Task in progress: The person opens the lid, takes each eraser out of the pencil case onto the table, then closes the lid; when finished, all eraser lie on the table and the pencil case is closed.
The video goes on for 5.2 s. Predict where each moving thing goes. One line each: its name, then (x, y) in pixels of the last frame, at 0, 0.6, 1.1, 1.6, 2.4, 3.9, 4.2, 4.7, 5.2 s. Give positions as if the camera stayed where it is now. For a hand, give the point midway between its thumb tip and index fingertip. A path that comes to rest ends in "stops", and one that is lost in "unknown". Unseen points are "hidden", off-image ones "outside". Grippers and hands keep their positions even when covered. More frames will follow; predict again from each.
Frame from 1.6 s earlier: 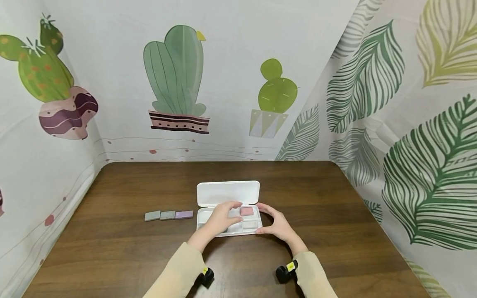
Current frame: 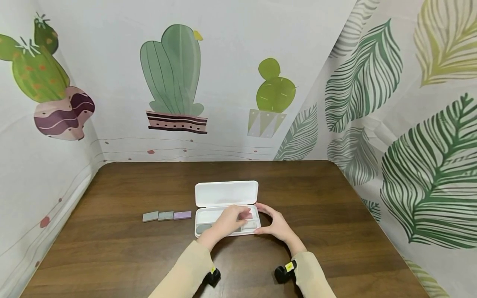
pink eraser: (246, 215) (247, 216) (247, 216) (247, 216) (246, 215) (186, 221) stops
left hand: (250, 217) (250, 215) (250, 215) (250, 214) (249, 212) (189, 217) stops

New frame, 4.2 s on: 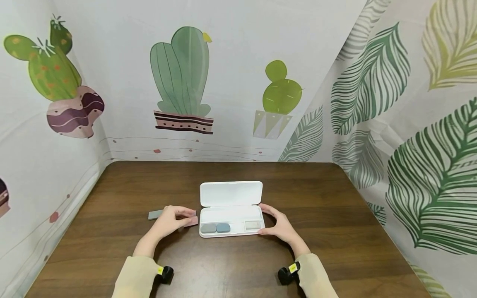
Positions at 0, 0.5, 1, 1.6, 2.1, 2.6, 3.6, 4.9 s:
left hand: (195, 217) (195, 217) (194, 215) (208, 222) (211, 229) (211, 229) (213, 231) (214, 232)

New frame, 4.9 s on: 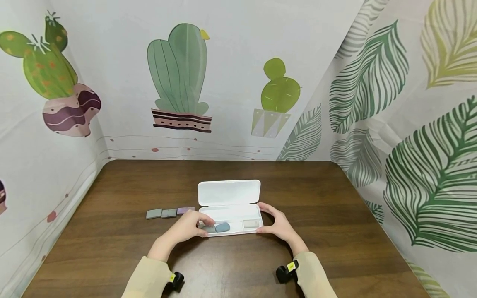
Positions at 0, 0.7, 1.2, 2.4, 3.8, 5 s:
gray rounded eraser: (209, 228) (210, 229) (211, 228) (211, 226) (180, 216) (175, 221)
left hand: (212, 231) (213, 228) (213, 227) (212, 227) (182, 212) (177, 216)

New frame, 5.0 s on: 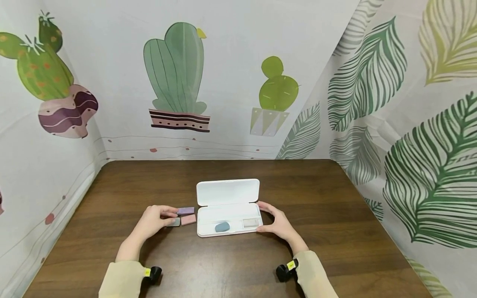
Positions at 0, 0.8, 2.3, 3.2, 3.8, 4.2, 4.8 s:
left hand: (177, 217) (183, 213) (224, 230) (226, 228) (226, 227) stops

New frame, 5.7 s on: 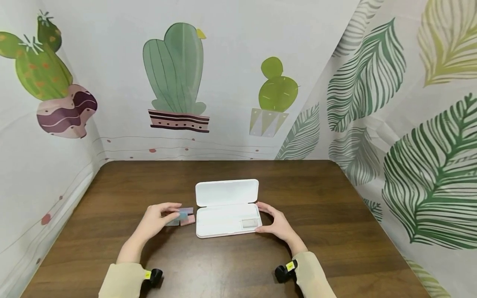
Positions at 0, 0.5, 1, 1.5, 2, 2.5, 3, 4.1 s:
blue eraser: (181, 215) (161, 217) (154, 224) stops
left hand: (181, 210) (160, 211) (155, 218) (156, 218) (156, 216) (185, 209) (227, 218) (253, 229)

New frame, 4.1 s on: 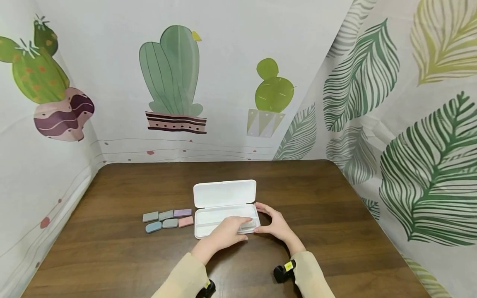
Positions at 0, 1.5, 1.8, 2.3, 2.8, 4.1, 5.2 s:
white eraser: (248, 224) (248, 225) (248, 225) (249, 225) (249, 225) (202, 219) (181, 231)
left hand: (251, 229) (251, 226) (252, 223) (252, 223) (253, 222) (202, 215) (184, 225)

